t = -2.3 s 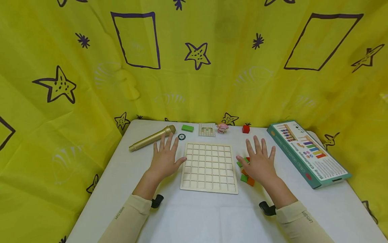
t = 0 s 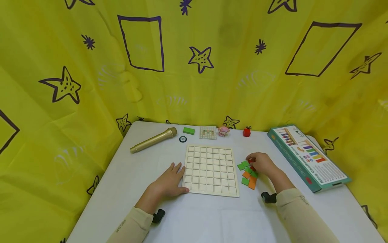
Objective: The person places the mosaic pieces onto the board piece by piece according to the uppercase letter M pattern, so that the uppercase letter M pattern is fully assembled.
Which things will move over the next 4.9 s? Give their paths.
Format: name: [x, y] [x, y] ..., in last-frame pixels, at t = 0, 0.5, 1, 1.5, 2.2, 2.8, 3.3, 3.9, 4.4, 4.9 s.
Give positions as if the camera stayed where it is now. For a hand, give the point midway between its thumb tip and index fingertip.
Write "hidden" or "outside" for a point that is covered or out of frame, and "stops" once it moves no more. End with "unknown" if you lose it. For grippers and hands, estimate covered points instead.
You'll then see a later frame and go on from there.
red quarter-circle mosaic piece: [249, 161] [240, 157] [225, 155] [213, 154] [200, 156] [197, 160] stops
right hand: [251, 163] [242, 156] [228, 154] [217, 153] [204, 156] [200, 158] [199, 159] [199, 159] [205, 157] [223, 155]

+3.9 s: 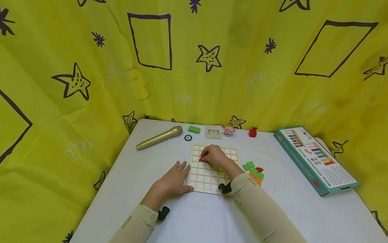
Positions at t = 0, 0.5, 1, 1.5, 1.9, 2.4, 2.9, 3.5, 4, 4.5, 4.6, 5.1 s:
green square mosaic piece: [250, 164] [250, 164] [250, 164] [250, 164] [250, 164] [251, 164] [251, 164] [251, 162] [241, 157] [237, 157] [235, 157] [228, 156]
right hand: [204, 159] [210, 157] [228, 155] [245, 157] [251, 162] [253, 165] [254, 166] [254, 163] [245, 156] [240, 155] [238, 155] [231, 155]

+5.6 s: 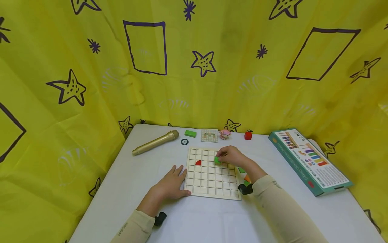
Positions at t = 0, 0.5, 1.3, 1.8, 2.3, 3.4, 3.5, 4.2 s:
green square mosaic piece: [217, 160] [211, 162] [205, 163] stops
right hand: [220, 159] [214, 160] [209, 161] [208, 163] [208, 163] [223, 159] [226, 160] [238, 168]

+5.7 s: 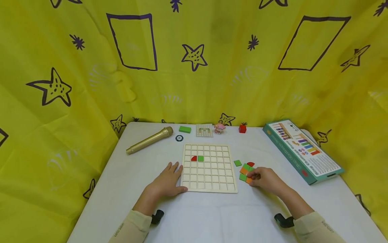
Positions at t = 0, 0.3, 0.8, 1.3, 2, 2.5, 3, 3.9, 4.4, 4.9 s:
orange square mosaic piece: [249, 181] [250, 181] [249, 182] [248, 182] [236, 167] [229, 159] [222, 156] [212, 157] [208, 159] [207, 158]
right hand: [252, 182] [253, 183] [252, 184] [251, 184] [240, 166] [232, 158] [225, 155] [214, 156] [211, 157] [210, 158]

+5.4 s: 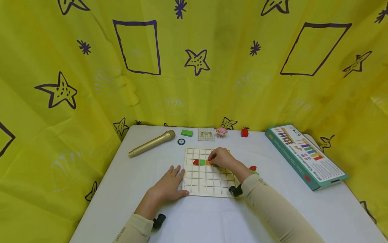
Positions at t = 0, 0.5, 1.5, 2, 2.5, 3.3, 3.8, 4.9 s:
green square mosaic piece: [240, 168] [240, 168] [240, 168] [240, 168] [240, 167] [240, 167] [239, 166] [227, 160]
right hand: [212, 163] [213, 162] [232, 161] [239, 164] [242, 168] [243, 168] [243, 166] [230, 159]

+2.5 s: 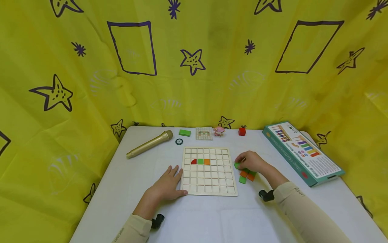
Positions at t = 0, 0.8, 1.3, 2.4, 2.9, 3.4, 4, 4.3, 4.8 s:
green square mosaic piece: [238, 165] [238, 165] [237, 165] [225, 158] [220, 160] [215, 160] stops
right hand: [240, 166] [240, 166] [240, 165] [228, 158] [223, 158] [219, 158] [218, 159] stops

